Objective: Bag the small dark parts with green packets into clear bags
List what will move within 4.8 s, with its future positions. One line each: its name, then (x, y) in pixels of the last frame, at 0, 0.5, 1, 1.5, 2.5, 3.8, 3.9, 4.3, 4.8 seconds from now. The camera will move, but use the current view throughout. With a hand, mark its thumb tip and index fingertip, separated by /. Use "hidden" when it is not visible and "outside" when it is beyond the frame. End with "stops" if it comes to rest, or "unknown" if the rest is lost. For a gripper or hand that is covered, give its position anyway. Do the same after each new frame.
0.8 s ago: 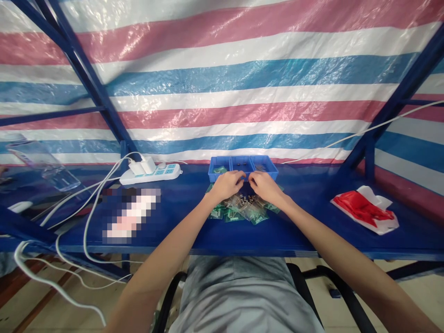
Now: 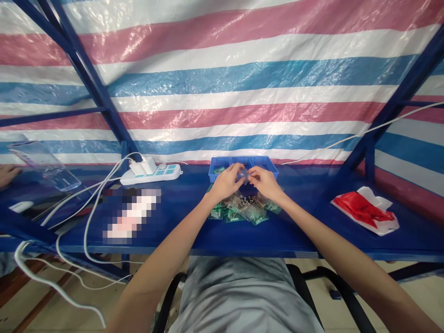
right hand: (250, 178)/(247, 174) (251, 174)/(248, 174) (247, 178)/(248, 182) (249, 174)/(249, 178) (250, 175)/(246, 169) (256, 182)/(257, 183) (260, 186)/(262, 186) (259, 191)/(264, 188) (252, 187)/(253, 184)

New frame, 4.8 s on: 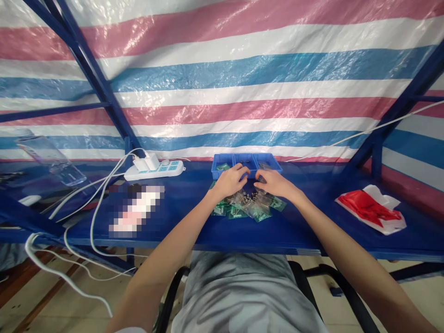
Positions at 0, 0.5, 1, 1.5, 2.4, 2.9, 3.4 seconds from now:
small bag with green packet: (262, 188) (254, 173) (253, 171) (251, 170) (249, 169) (248, 166) (247, 165)
left hand: (246, 177)/(249, 175) (248, 178)/(248, 173) (248, 180)/(251, 169) (247, 171)/(248, 171) (247, 173)/(253, 169) (244, 174)/(246, 153) (247, 168)/(244, 167)
right hand: (256, 184)/(257, 181) (257, 174)/(251, 169) (253, 170)/(254, 163) (255, 163)/(251, 171) (254, 165)/(250, 174) (256, 172)/(253, 163) (252, 169)/(251, 173)

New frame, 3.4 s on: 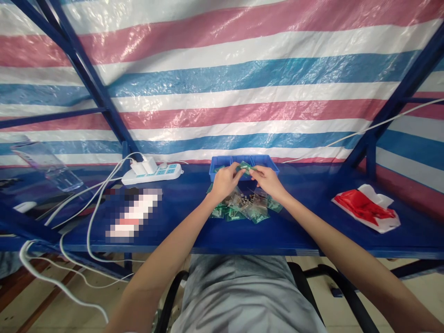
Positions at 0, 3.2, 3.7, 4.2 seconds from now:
small bag with green packet: (244, 167) (220, 169) stops
right hand: (249, 172)/(248, 175) (260, 184)/(256, 186) (253, 192)/(246, 192) (197, 207)/(191, 208)

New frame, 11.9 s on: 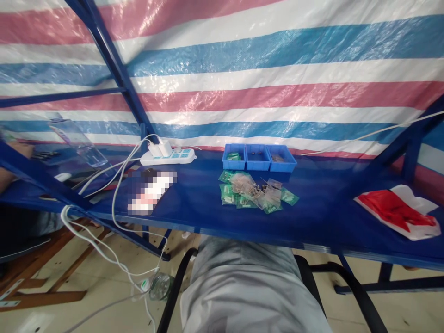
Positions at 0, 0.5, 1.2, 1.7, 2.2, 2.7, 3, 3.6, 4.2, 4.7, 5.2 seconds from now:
small clear bag of parts: (274, 187) (274, 187) (274, 187) (271, 182) (265, 170) (261, 167) (260, 167) (263, 168) (264, 165) (260, 170) (261, 161)

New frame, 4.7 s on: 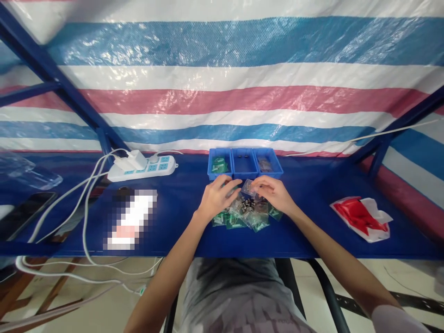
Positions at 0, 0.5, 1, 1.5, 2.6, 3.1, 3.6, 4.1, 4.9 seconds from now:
small clear bag of parts: (249, 188) (250, 182) (251, 183) (262, 175) (265, 169) stops
left hand: (238, 191)/(241, 183) (246, 180)/(252, 176) (246, 184)/(251, 180) (243, 182)/(248, 171) (240, 181)/(245, 177) (241, 183)/(245, 177) (239, 182)/(244, 179) (239, 182)/(243, 178) (250, 191)/(246, 191)
right hand: (254, 189)/(252, 187) (249, 185)/(250, 185) (255, 183)/(255, 178) (266, 173)/(267, 172) (262, 199)/(260, 195) (260, 200)/(256, 198) (261, 196)/(254, 195) (261, 191)/(251, 191) (252, 189)/(250, 188)

